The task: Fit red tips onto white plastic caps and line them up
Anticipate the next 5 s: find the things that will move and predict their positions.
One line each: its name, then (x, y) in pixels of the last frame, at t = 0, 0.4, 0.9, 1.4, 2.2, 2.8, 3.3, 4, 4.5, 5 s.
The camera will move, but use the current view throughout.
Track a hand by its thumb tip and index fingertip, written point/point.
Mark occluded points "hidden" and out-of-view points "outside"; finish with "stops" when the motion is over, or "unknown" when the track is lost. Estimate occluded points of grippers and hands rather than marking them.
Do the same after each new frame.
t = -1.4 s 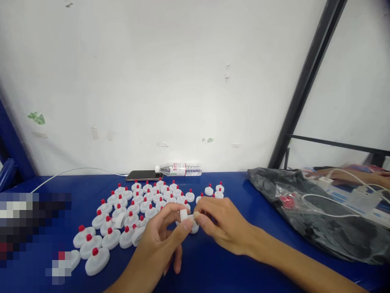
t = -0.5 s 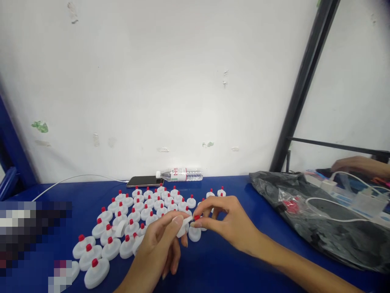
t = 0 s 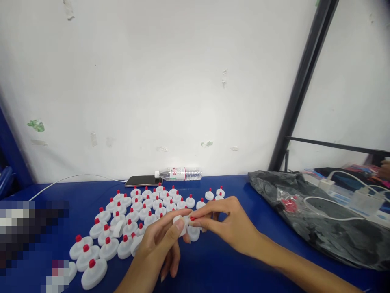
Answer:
white plastic nozzle cap: (180, 225) (183, 227) (188, 237) (188, 239) (185, 230) (190, 239) (190, 240) (193, 247) (193, 250) (191, 244)
small red tip: (193, 218) (193, 231) (193, 250) (192, 250) hidden hidden hidden (207, 229) (209, 235) hidden
left hand: (185, 217)/(189, 211) (189, 225)/(194, 215) (208, 262)/(207, 232) (206, 263)/(205, 229) (201, 240)/(195, 217) (200, 248)/(198, 234) (200, 248)/(196, 229) (207, 255)/(202, 245) (208, 258)/(203, 250) (204, 250)/(198, 232)
right hand: (192, 224)/(190, 220) (194, 248)/(182, 204) (193, 272)/(173, 224) (191, 271)/(174, 229) (193, 227)/(195, 220) (194, 220)/(211, 239) (196, 218)/(213, 249) (203, 214)/(223, 241) (202, 222)/(222, 248) (202, 239)/(215, 254)

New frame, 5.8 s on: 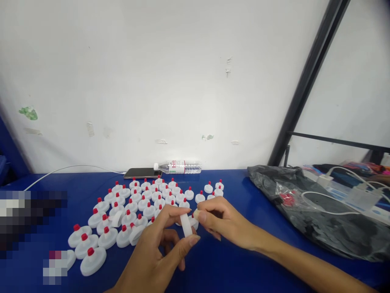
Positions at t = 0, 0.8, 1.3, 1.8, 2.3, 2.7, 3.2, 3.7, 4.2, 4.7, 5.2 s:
white plastic nozzle cap: (187, 225) (186, 228) (186, 226) (188, 225) (189, 236) (186, 226) (188, 218) (185, 215) (186, 218) (187, 219) (209, 185)
left hand: (195, 230)/(189, 217) (197, 233)/(192, 226) (192, 231)/(189, 221) (195, 231)/(190, 218) (200, 242)/(197, 230) (195, 231)/(191, 215) (192, 221)/(192, 207) (196, 229)/(192, 200) (196, 229)/(194, 203) (186, 215)/(188, 197) (179, 211)/(184, 199)
right hand: (195, 217)/(207, 235) (195, 222)/(204, 235) (194, 215)/(207, 230) (196, 209)/(212, 231) (193, 217)/(204, 235) (193, 212)/(211, 225) (194, 211)/(206, 228) (186, 234)/(179, 198) (187, 236)/(179, 211) (191, 225)/(182, 212) (210, 172)/(209, 179)

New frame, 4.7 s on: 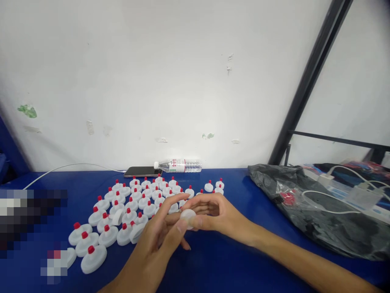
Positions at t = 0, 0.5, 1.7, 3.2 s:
white plastic nozzle cap: (188, 218) (209, 183) (229, 188) (211, 198)
small red tip: hidden hidden (231, 179) (213, 192)
left hand: (187, 214)/(188, 196) (179, 210)/(184, 197) (190, 221)/(197, 219) (113, 165)/(115, 170)
right hand: (191, 224)/(183, 211) (211, 170)/(209, 178) (229, 178)/(231, 184) (218, 167)/(208, 174)

